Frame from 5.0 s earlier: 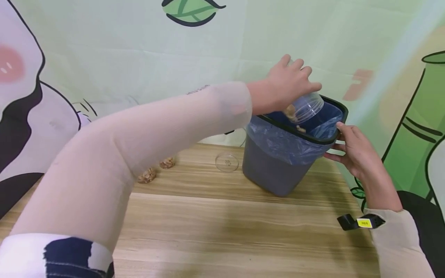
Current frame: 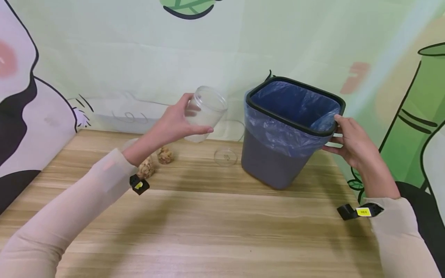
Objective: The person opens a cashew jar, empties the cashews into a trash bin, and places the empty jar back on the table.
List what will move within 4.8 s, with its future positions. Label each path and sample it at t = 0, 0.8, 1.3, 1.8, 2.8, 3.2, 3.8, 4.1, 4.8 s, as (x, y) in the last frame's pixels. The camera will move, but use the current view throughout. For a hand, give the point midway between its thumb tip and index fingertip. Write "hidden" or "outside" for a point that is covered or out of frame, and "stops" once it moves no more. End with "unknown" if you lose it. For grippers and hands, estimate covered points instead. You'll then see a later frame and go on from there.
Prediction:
large clear plastic jar: (204, 114) (200, 127) (196, 131) (195, 135) (200, 141) (202, 144) (206, 150) stops
left hand: (205, 116) (201, 126) (198, 130) (197, 135) (199, 140) (200, 143) (205, 149) stops
right hand: (320, 121) (321, 121) (323, 130) (310, 158) (250, 189) (236, 188) (227, 180) (223, 174) (222, 169)

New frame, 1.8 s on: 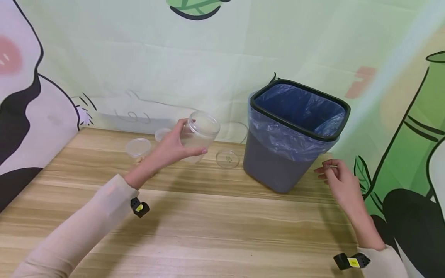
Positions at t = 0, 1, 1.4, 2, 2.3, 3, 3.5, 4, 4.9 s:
large clear plastic jar: (198, 136) (203, 142) (204, 145) (209, 151) (209, 151) (209, 150) (206, 147) (207, 143) (209, 142)
left hand: (200, 136) (202, 141) (203, 144) (208, 150) (208, 151) (208, 150) (206, 147) (206, 144) (208, 145)
right hand: (313, 162) (252, 191) (238, 190) (228, 182) (224, 176) (224, 170) stops

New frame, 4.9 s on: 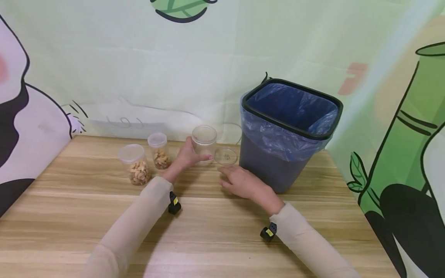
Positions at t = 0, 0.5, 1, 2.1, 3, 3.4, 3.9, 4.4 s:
left hand: (203, 147) (204, 147) (195, 154) (171, 172) (166, 155) (164, 147) (163, 139) (167, 138)
right hand: (217, 171) (218, 171) (217, 169) (214, 170) (206, 171) (201, 170) unknown

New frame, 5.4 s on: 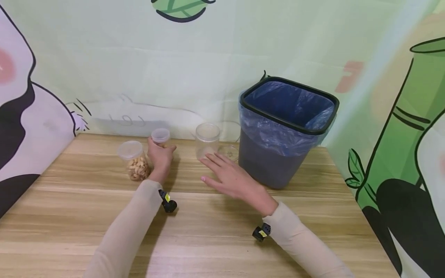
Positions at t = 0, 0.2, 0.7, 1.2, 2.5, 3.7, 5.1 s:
small cashew jar: (161, 144) (162, 144) (161, 145) (169, 149) (207, 177) (205, 190) (204, 181)
small translucent jar lid: (161, 135) (160, 135) (160, 136) (167, 139) (207, 164) hidden (201, 166)
left hand: (170, 142) (170, 142) (170, 143) (177, 146) (212, 172) (210, 174) (209, 182)

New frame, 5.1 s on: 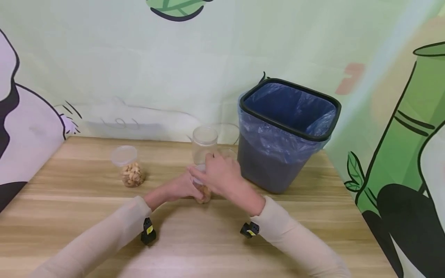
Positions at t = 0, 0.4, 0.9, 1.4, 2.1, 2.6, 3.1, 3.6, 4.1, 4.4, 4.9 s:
small translucent jar lid: (200, 173) (199, 174) (200, 171) (196, 171) (201, 164) (224, 163) (230, 185) (231, 187) (223, 188) stops
right hand: (198, 164) (194, 170) (197, 163) (198, 169) (197, 164) (218, 162) (223, 181) (221, 183) (217, 184) (215, 186) (217, 180)

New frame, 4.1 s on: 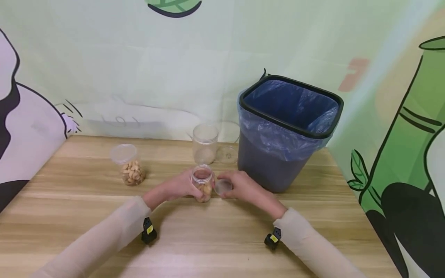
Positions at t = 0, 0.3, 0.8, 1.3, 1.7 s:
right hand: (217, 183) (215, 185) (218, 179) (267, 147) (324, 126)

